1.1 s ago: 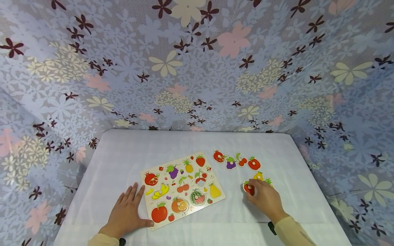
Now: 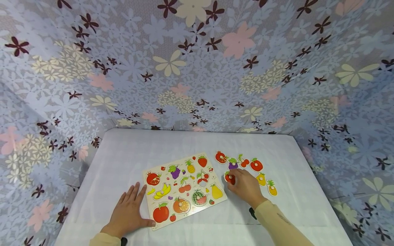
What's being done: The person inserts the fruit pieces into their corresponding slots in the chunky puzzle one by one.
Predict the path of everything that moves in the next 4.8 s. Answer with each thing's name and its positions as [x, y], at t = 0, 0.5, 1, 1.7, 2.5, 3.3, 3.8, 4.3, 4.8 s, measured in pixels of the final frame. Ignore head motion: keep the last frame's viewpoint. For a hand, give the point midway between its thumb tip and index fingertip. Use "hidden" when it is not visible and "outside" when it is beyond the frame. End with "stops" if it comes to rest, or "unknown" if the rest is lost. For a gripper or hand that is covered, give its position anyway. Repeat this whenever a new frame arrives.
red strawberry puzzle piece: [230, 178] [222, 173] [221, 173] [213, 167] [205, 161] [203, 161] stops
right hand: [232, 179] [225, 173] [224, 173] [216, 169] [208, 162] [206, 160] stops

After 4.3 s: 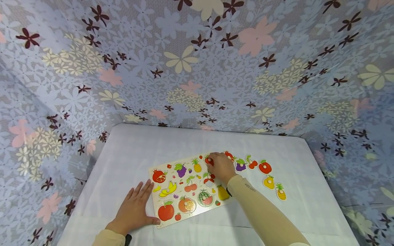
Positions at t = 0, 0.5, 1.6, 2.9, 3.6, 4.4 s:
right hand: [212, 161] [214, 159] [213, 160] [267, 184] [283, 193] [284, 190]

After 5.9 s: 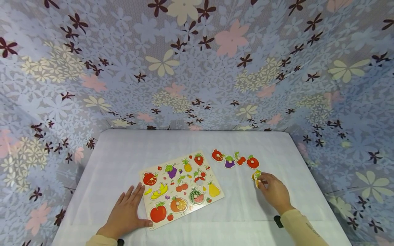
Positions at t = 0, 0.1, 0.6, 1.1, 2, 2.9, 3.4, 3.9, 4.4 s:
pineapple puzzle piece: [257, 180] [256, 180] [249, 178] [238, 175] [203, 166] [187, 166] stops
right hand: [263, 180] [262, 179] [254, 177] [242, 176] [209, 166] [193, 165] [191, 165] stops

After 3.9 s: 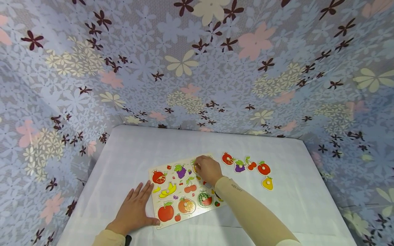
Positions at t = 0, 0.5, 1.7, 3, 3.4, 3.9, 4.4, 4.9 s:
right hand: [200, 166] [199, 167] [224, 173] [272, 184] [273, 183] [272, 183] [269, 183] [265, 183]

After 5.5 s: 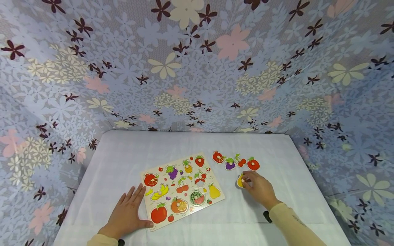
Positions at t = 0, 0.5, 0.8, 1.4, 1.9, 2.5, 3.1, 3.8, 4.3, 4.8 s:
yellow pear puzzle piece: [241, 181] [228, 184] [219, 187] [214, 188] stops
right hand: [246, 181] [233, 185] [224, 186] [218, 187] [217, 189] [217, 191] [217, 190] [220, 188] [229, 178] [234, 167]

